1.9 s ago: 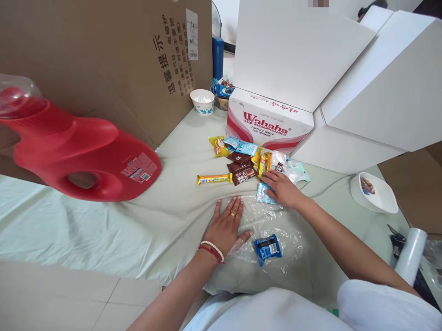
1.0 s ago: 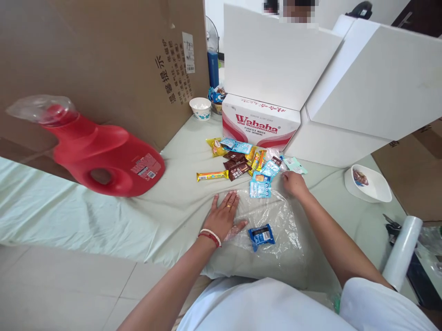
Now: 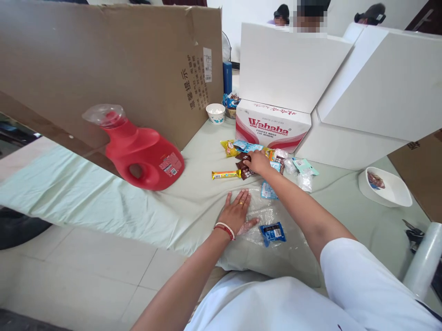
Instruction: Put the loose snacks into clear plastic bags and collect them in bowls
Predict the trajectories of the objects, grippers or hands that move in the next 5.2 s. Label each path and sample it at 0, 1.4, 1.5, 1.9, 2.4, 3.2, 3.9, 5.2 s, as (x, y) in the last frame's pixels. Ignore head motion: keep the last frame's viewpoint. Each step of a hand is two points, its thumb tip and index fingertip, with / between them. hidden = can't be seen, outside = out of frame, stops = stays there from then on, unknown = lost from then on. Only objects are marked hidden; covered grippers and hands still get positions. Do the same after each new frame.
dark blue snack packet: (272, 234) (283, 240) (285, 235) (268, 226) stops
mint green snack packet: (305, 167) (305, 167) (305, 167) (305, 167) (305, 167) (288, 193) (264, 228) (268, 226)
clear plastic sheet: (273, 230) (273, 230) (273, 230) (273, 230) (273, 230) (273, 230) (273, 230) (268, 215)
left hand: (258, 219)/(252, 195) (247, 250)/(247, 215) (246, 255)/(246, 215) (243, 241)/(244, 213) (239, 242)/(241, 217) (237, 233)/(239, 213) (227, 274)/(242, 261) (233, 222)/(235, 230)
right hand: (244, 160)/(248, 154) (290, 246)/(276, 234) (292, 242)/(280, 230) (268, 230)/(261, 220) (270, 188)/(273, 180) unknown

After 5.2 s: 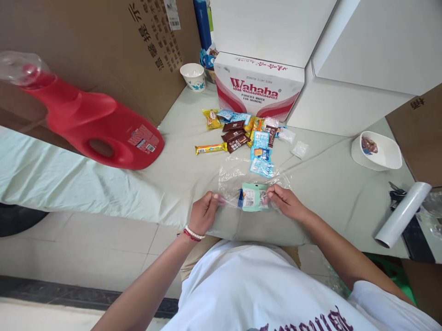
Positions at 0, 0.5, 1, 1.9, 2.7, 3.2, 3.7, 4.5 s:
dark blue snack packet: (241, 198) (239, 193) hidden hidden (232, 187) hidden hidden hidden
mint green snack packet: (254, 197) (251, 194) (246, 193) (255, 192) (246, 190) (242, 189) (251, 186) (255, 197)
clear plastic sheet: (252, 186) (249, 186) (250, 188) (253, 187) (240, 188) (234, 186) (250, 187) (257, 200)
left hand: (217, 195)/(222, 202) (215, 189)/(218, 197) (213, 184)/(208, 183) (246, 197)/(252, 193) (228, 189)/(227, 179) (228, 168)/(230, 171) (248, 194)/(251, 192) (252, 193)/(246, 189)
right hand: (269, 193)/(265, 199) (251, 201)/(248, 185) (249, 190)/(244, 185) (264, 168)/(264, 170) (251, 204)/(234, 194) (250, 205)/(233, 198) unknown

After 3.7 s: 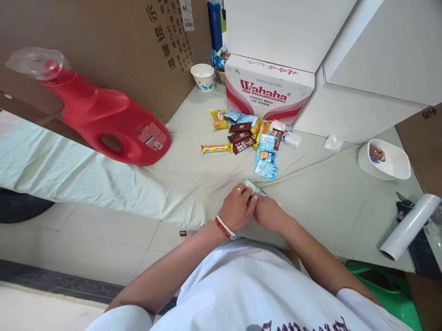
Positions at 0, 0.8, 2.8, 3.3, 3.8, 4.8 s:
mint green snack packet: (256, 188) (259, 199) hidden hidden hidden hidden
clear plastic sheet: (255, 189) (261, 202) hidden hidden hidden hidden
second clear plastic sheet: (333, 143) (333, 143) (333, 143) (302, 162) (260, 193) (243, 199)

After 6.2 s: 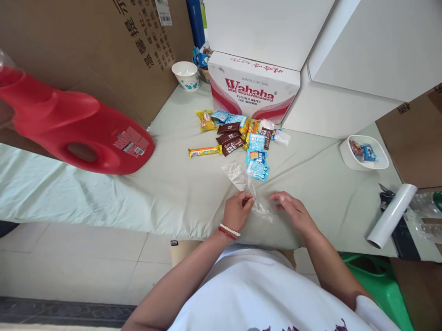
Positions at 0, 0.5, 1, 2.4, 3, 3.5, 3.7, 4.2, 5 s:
second clear plastic sheet: (249, 189) (254, 205) (256, 204) (237, 208) (231, 209) (222, 213) (222, 215) (237, 211) (264, 202)
left hand: (253, 199)/(254, 202) (246, 195)/(246, 198) (259, 201)/(256, 206) (191, 197)/(194, 202) (213, 213)/(187, 186) (194, 196)/(188, 188) (220, 186)/(214, 184) (203, 171)/(201, 172) (224, 192)/(222, 185)
right hand: (274, 201)/(266, 202) (264, 192)/(264, 198) (264, 192)/(268, 201) (278, 175)/(276, 179) (244, 182)/(243, 180) (251, 182)/(254, 186) (250, 183)/(252, 187) (275, 180)/(275, 184) (295, 196)/(297, 191)

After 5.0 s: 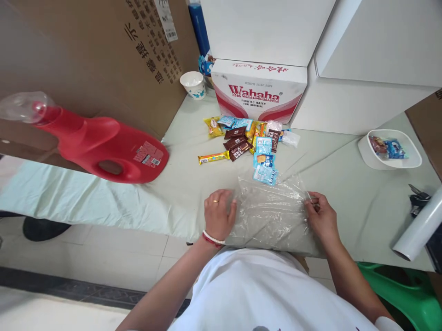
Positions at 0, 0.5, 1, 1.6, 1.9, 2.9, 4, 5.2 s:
second clear plastic sheet: (269, 211) (272, 211) (270, 208) (276, 213) (273, 205) (273, 205) (273, 205) (274, 192)
brown chocolate wafer packets: (235, 138) (235, 138) (235, 138) (235, 138) (235, 138) (233, 135) (272, 197) (272, 197)
left hand: (232, 198)/(230, 191) (240, 183)/(239, 185) (225, 172)/(215, 169) (254, 207)/(256, 190) (252, 210)/(254, 192) (254, 209)/(254, 192) (232, 232)/(237, 224) (240, 182)/(240, 184)
right hand: (306, 201)/(308, 194) (308, 206)/(306, 201) (309, 204)/(305, 200) (297, 224)/(292, 210) (275, 161)/(272, 161) (242, 143)/(239, 133) (297, 247)/(289, 241) (266, 174)/(266, 177)

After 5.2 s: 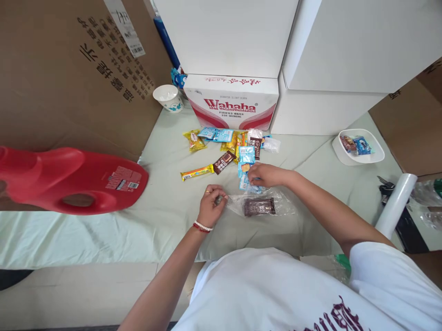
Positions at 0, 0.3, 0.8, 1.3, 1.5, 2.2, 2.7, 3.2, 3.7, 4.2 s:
second clear plastic sheet: (261, 200) (261, 199) (260, 201) (259, 198) (260, 198) (253, 195) (255, 194) (243, 196) (261, 203) (269, 204)
brown chocolate wafer packets: (259, 206) (259, 206) (259, 206) (259, 206) (259, 206) (259, 206) (259, 206) (249, 203) (258, 205) (269, 205)
left hand: (226, 196)/(226, 197) (225, 196)/(225, 199) (226, 198)/(224, 201) (230, 198)/(225, 201) (229, 197)/(225, 200) (227, 200)/(224, 201) (239, 189)/(227, 174) (232, 192)/(232, 191) (243, 199)/(247, 200) (258, 201)/(254, 192)
right hand: (251, 184)/(251, 187) (263, 173)/(248, 170) (249, 182)/(248, 183) (236, 171)/(237, 174) (251, 168)/(237, 164) (233, 176)/(235, 176) (234, 180)/(232, 171) (251, 202)/(248, 202) (255, 219)/(243, 214) (281, 202)/(282, 201)

